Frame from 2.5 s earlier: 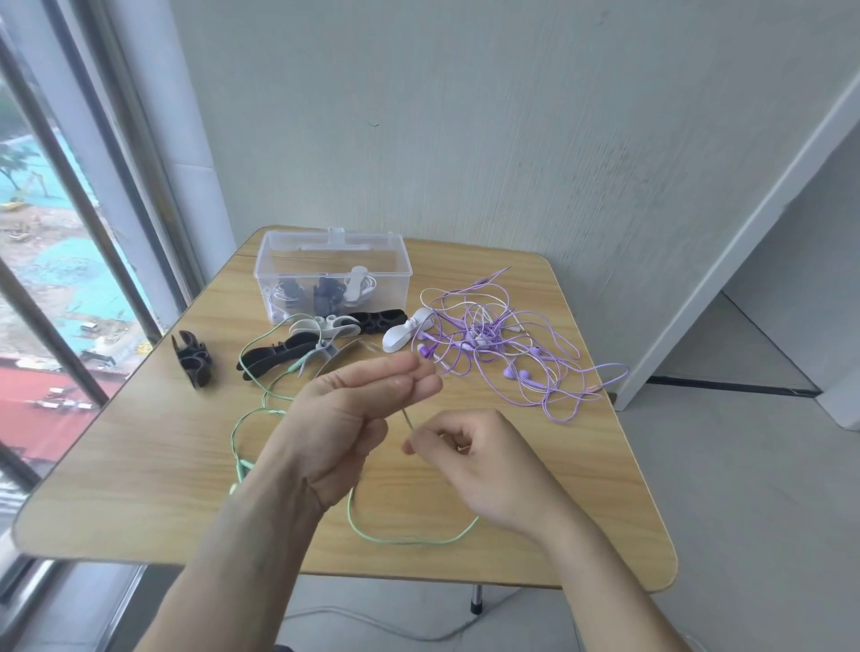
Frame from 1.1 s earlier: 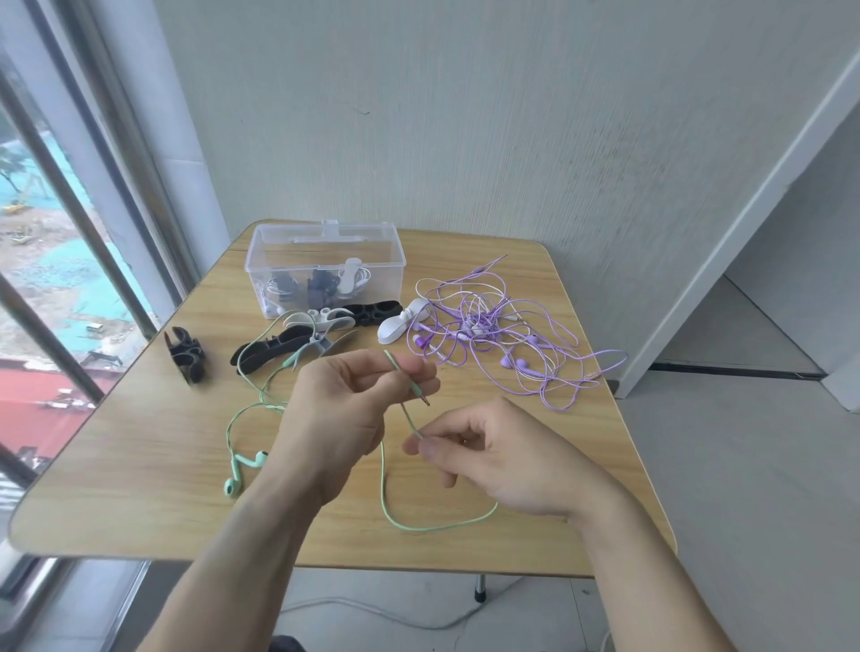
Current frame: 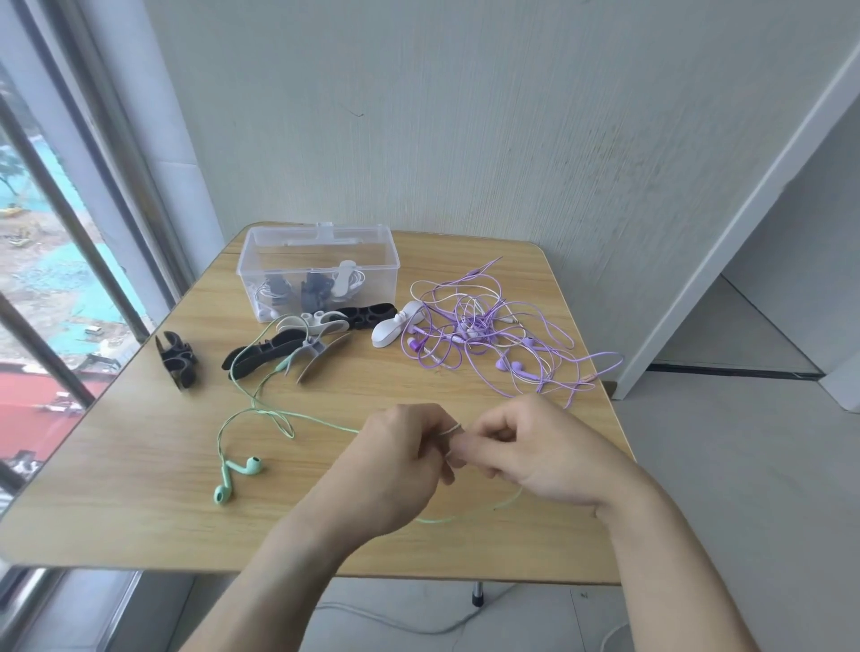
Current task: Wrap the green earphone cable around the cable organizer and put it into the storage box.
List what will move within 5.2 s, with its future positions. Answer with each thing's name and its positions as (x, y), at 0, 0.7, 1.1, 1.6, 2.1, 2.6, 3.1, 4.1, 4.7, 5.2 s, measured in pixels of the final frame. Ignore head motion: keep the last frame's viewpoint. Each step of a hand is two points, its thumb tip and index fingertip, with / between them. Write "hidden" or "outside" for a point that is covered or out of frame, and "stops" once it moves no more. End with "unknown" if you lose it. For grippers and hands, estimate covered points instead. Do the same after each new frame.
green earphones: (336, 428) (424, 466) (445, 441) (406, 398) (423, 451) (377, 369) (423, 440) (430, 443) (377, 365) (435, 455)
left hand: (426, 448)/(462, 460) (438, 427)/(451, 417) (446, 444)/(481, 443) (387, 350)/(403, 335) (453, 412)/(450, 453) (335, 318)/(356, 339) (437, 416)/(443, 464) (444, 415)/(449, 465) (342, 318)/(382, 310) (439, 402)/(421, 457)
right hand: (448, 446)/(461, 473) (439, 445)/(457, 455) (453, 395)/(469, 405) (434, 438)/(413, 466) (458, 402)/(461, 442) (420, 432)/(413, 462) (457, 415)/(459, 432) (456, 384)/(467, 421) (421, 402)/(412, 426) (442, 412)/(462, 415)

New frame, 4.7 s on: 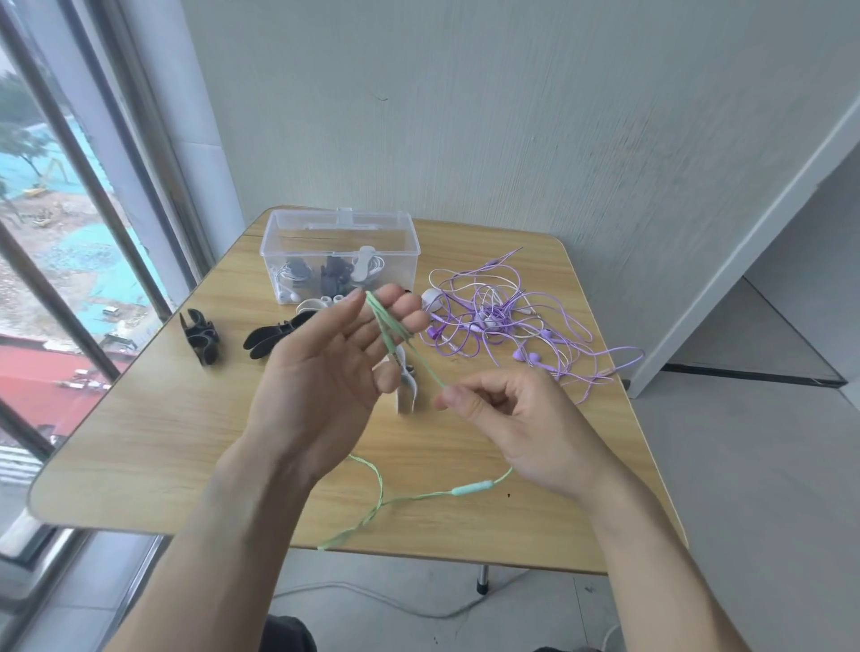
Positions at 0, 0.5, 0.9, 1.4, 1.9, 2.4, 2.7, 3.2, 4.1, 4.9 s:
green earphones: (400, 347) (455, 439) (438, 362) (442, 414) (449, 442) (384, 333) (397, 335) (467, 417) (440, 365) (447, 372)
left hand: (369, 298)/(407, 293) (460, 387)/(441, 440) (397, 308)/(421, 346) (438, 391)/(452, 411) (452, 392)/(434, 443) (352, 297)/(393, 308) (415, 346)/(426, 339) (466, 383)/(444, 430) (439, 379)/(430, 403) (427, 328)/(433, 399)
right hand: (442, 385)/(433, 410) (465, 396)/(483, 400) (466, 363)/(463, 398) (435, 415)/(433, 439) (443, 426)/(462, 406) (454, 395)/(450, 428) (421, 426)/(426, 446) (496, 378)/(508, 402) (452, 397)/(446, 406) (470, 349)/(438, 367)

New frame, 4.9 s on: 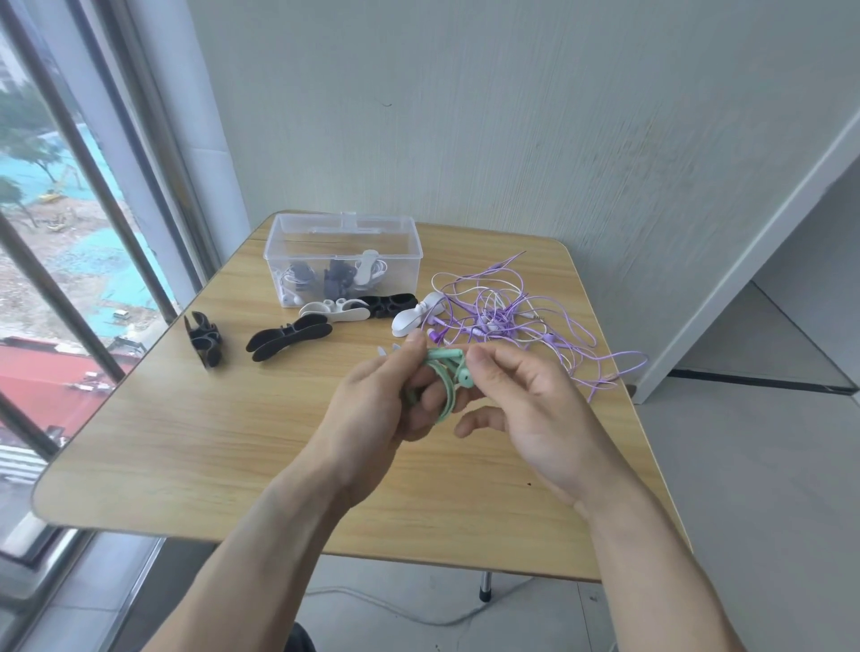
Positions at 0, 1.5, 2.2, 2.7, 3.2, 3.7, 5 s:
green earphones: (446, 375) (461, 375) (477, 398) (486, 360) (475, 374) (482, 377) (451, 376)
gray cable organizer: (387, 352) (387, 352) (416, 397) (429, 361) (413, 403) (433, 400) (423, 399)
left hand: (427, 331)/(432, 402) (350, 333)/(334, 324) (438, 403)/(408, 379) (471, 378)/(460, 369) (431, 382)/(447, 391) (447, 370)/(448, 393) (439, 339)/(452, 391)
right hand: (470, 352)/(438, 370) (472, 366)/(464, 367) (486, 383)/(489, 402) (501, 351)/(478, 366) (472, 368)/(465, 390) (487, 368)/(470, 388) (463, 366)/(451, 405)

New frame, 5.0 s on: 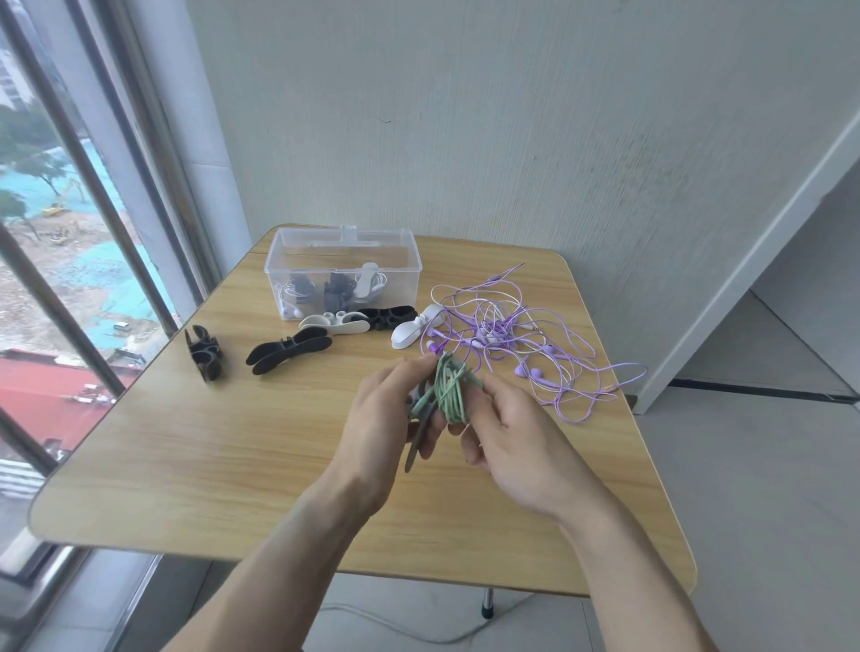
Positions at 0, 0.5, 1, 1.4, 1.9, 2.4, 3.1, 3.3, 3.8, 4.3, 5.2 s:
green earphones: (450, 390) (454, 421) (445, 414) (465, 436) (454, 398) (489, 383) (432, 402) (430, 406) (422, 405) (431, 401) (417, 418)
gray cable organizer: (422, 414) (422, 429) (408, 427) (454, 411) (433, 363) (449, 382) (404, 394) (402, 396) (425, 404) (425, 404) (415, 403)
left hand: (438, 352)/(451, 404) (471, 382)/(442, 408) (462, 368)/(443, 407) (490, 419)/(472, 418) (436, 356)/(449, 358) (471, 377)/(457, 360) (410, 398)/(439, 380) (396, 400)/(416, 381) (422, 401)/(426, 408) (416, 379)/(426, 384) (405, 382)/(417, 403)
right hand: (462, 379)/(451, 418) (465, 398)/(441, 382) (449, 400)/(432, 399) (466, 425)/(463, 437) (418, 400)/(417, 428) (463, 384)/(470, 395) (428, 407)/(434, 402) (416, 410)/(426, 408) (434, 409)/(440, 398) (447, 410)/(442, 373) (447, 387)/(421, 397)

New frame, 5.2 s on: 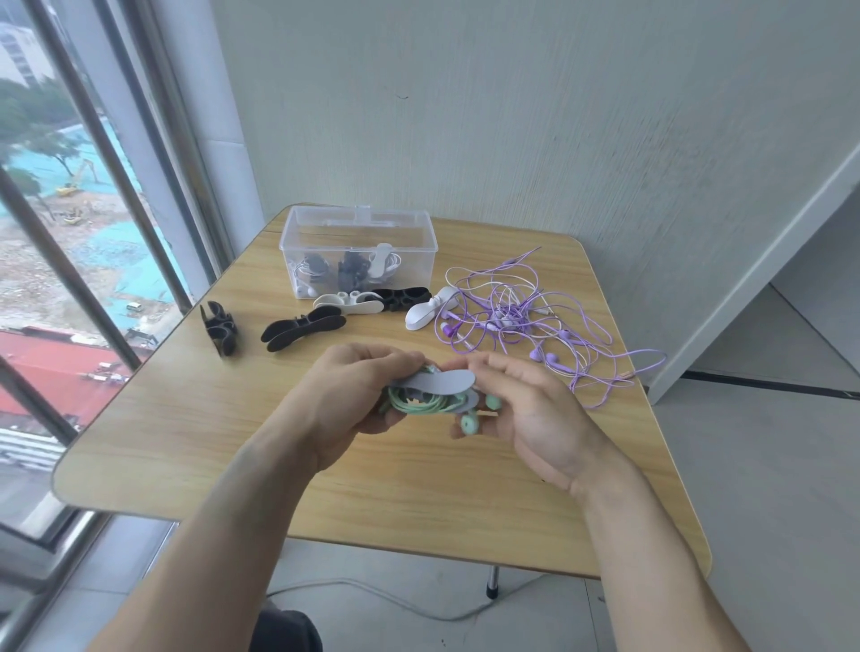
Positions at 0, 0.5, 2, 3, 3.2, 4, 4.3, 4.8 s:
green earphones: (433, 398) (433, 396) (431, 328) (430, 330) (419, 333) (416, 336) (407, 325) (415, 305)
gray cable organizer: (433, 382) (436, 378) (443, 318) (437, 322) (425, 324) (408, 334) (400, 324) (419, 300)
left hand: (422, 362)/(434, 383) (421, 355)/(432, 388) (421, 344)/(433, 315) (435, 358)/(458, 357) (430, 367)/(445, 360) (436, 366)/(433, 358) (423, 354)/(427, 365) (393, 342)/(403, 354)
right hand: (464, 368)/(437, 377) (463, 400)/(443, 398) (434, 362)/(428, 357) (437, 371)/(450, 353) (441, 374)/(436, 352) (447, 370)/(436, 355) (440, 360)/(428, 353) (441, 325)/(435, 333)

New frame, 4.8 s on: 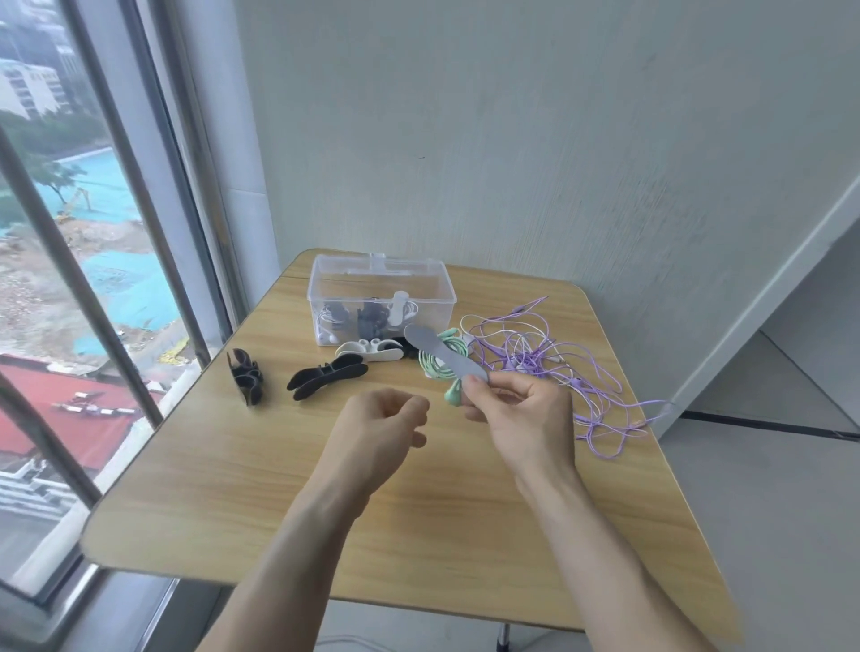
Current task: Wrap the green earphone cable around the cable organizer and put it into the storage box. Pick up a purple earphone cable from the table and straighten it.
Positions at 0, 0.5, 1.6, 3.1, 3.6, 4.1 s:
green earphones: (442, 358) (416, 267) (418, 312) stops
gray cable organizer: (445, 352) (416, 269) (423, 316) stops
tangled purple earphones: (544, 366) (544, 366) (527, 365) (528, 407) (572, 413) (601, 438)
left hand: (424, 395)/(433, 406) (399, 381)/(403, 401) (423, 397)/(422, 412) (388, 443)/(410, 393) (600, 467)/(590, 438) (556, 420)/(538, 449)
right hand: (469, 378)/(465, 387) (432, 257)/(424, 244) (489, 388)/(492, 379) (553, 478)/(554, 466) (590, 418)/(593, 430) (654, 406)/(660, 425)

